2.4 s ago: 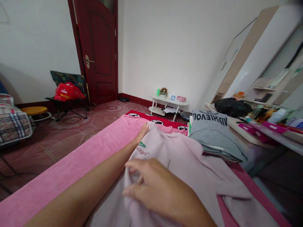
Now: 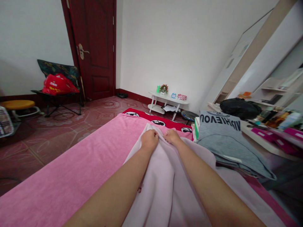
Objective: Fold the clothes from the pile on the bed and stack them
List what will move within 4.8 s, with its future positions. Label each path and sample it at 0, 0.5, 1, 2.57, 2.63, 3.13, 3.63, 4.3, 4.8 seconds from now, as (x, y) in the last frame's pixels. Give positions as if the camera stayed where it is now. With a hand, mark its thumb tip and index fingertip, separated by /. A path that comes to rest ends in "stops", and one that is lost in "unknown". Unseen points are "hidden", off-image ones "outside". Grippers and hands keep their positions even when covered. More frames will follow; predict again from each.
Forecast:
pale pink sweatshirt with green logo: (168, 183) (168, 181) (170, 186) outside outside outside outside outside outside
left hand: (157, 135)/(157, 136) (156, 135)/(157, 136) (156, 136)/(157, 136) outside/(170, 224) (171, 224)/(175, 193) (168, 206)/(172, 182) unknown
right hand: (162, 137)/(165, 140) (168, 136)/(171, 135) (175, 136)/(177, 131) outside outside outside unknown

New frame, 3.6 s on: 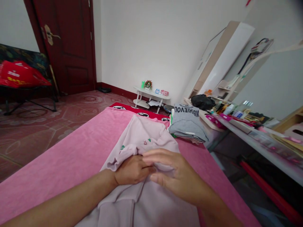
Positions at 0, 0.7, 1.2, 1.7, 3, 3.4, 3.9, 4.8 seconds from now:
pale pink sweatshirt with green logo: (147, 167) (145, 174) (146, 175) (138, 160) (142, 156) (135, 161) (136, 161) (139, 159)
right hand: (152, 173)/(145, 161) outside/(183, 192) (174, 218)/(167, 175) (131, 205)/(127, 196) (147, 129)/(147, 125) (148, 131)/(148, 128) (148, 131)/(148, 128) (150, 132)/(148, 130)

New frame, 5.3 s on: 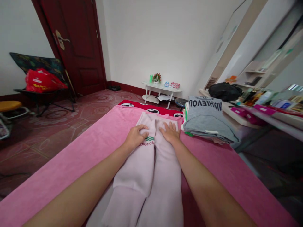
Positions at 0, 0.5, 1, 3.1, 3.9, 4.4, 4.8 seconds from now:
pale pink sweatshirt with green logo: (151, 165) (148, 176) (144, 194) (151, 178) (147, 177) (146, 189) (163, 194)
left hand: (147, 134)/(148, 131) (147, 139)/(147, 131) outside/(144, 194) (152, 172)/(154, 148) (125, 178)/(141, 175) outside/(134, 224) (128, 223)/(143, 204)
right hand: (160, 129)/(165, 124) (163, 140)/(164, 133) (172, 173)/(165, 167) (181, 135)/(182, 129) (174, 149)/(165, 141) outside unknown

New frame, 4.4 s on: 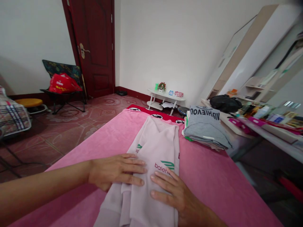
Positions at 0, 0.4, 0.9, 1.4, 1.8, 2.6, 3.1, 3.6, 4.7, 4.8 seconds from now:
pale pink sweatshirt with green logo: (152, 167) (165, 160) (159, 148) (158, 147) (159, 149) (181, 107) (162, 147) stops
left hand: (122, 191)/(144, 186) (146, 171)/(152, 171) (150, 128)/(146, 126) (154, 126)/(154, 123) (157, 126)/(151, 121) (155, 108)/(155, 98) (150, 126)/(158, 127) (169, 132)/(169, 127) (166, 142)/(168, 135) (166, 144)/(168, 137)

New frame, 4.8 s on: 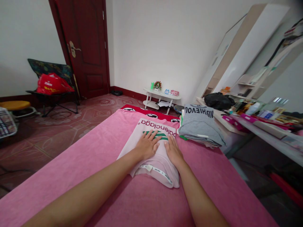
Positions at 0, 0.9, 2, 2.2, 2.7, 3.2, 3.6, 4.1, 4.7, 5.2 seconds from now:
pale pink sweatshirt with green logo: (154, 149) (155, 149) (153, 149) (153, 150) (153, 150) (152, 149) (153, 151) (154, 149) (225, 182) (225, 182)
left hand: (159, 144)/(162, 137) (159, 150)/(158, 147) (160, 137)/(158, 126) (160, 138)/(157, 126) (158, 140)/(156, 129) (155, 147)/(155, 136) (147, 143)/(149, 139) (143, 140)/(136, 136) (206, 179)/(197, 153) (208, 190)/(200, 171)
right hand: (166, 142)/(168, 136) (166, 146)/(169, 139) (157, 122)/(160, 120) (154, 129)/(158, 125) (154, 135)/(158, 128) (155, 143)/(158, 133) (169, 144)/(171, 140) (167, 144)/(177, 137) (238, 172)/(239, 156) (215, 157)/(214, 146)

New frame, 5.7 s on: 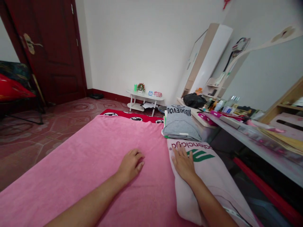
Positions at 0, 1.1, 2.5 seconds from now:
left hand: (143, 162)/(146, 159) (137, 162)/(147, 160) (139, 161)/(146, 160)
right hand: (171, 159)/(171, 148) (132, 196)/(136, 169) (174, 156)/(170, 150)

